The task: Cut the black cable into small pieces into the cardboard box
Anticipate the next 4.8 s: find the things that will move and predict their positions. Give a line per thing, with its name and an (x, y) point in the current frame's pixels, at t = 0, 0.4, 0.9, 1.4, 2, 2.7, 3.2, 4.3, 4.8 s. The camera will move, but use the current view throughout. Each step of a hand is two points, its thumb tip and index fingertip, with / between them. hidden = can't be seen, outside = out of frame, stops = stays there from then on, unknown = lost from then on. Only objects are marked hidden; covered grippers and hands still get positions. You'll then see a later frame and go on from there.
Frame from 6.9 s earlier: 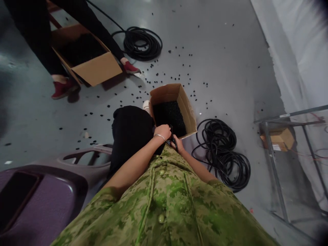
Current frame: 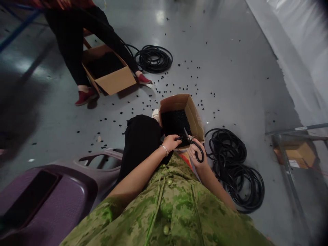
black-handled scissors: (194, 146) (200, 144) (190, 142) (194, 143) (184, 149) stops
left hand: (180, 140)/(181, 140) (176, 139)/(177, 134) (181, 146)/(181, 144) (177, 138)/(178, 136) (178, 136)/(178, 136) (178, 136)/(177, 138) (180, 136)/(180, 136) stops
right hand: (190, 144)/(189, 139) (196, 142)/(196, 141) (189, 140)/(189, 136) (187, 145)/(189, 135) (181, 151)/(179, 145) (179, 151)/(177, 146) (180, 149)/(178, 146) (181, 148)/(181, 145) unknown

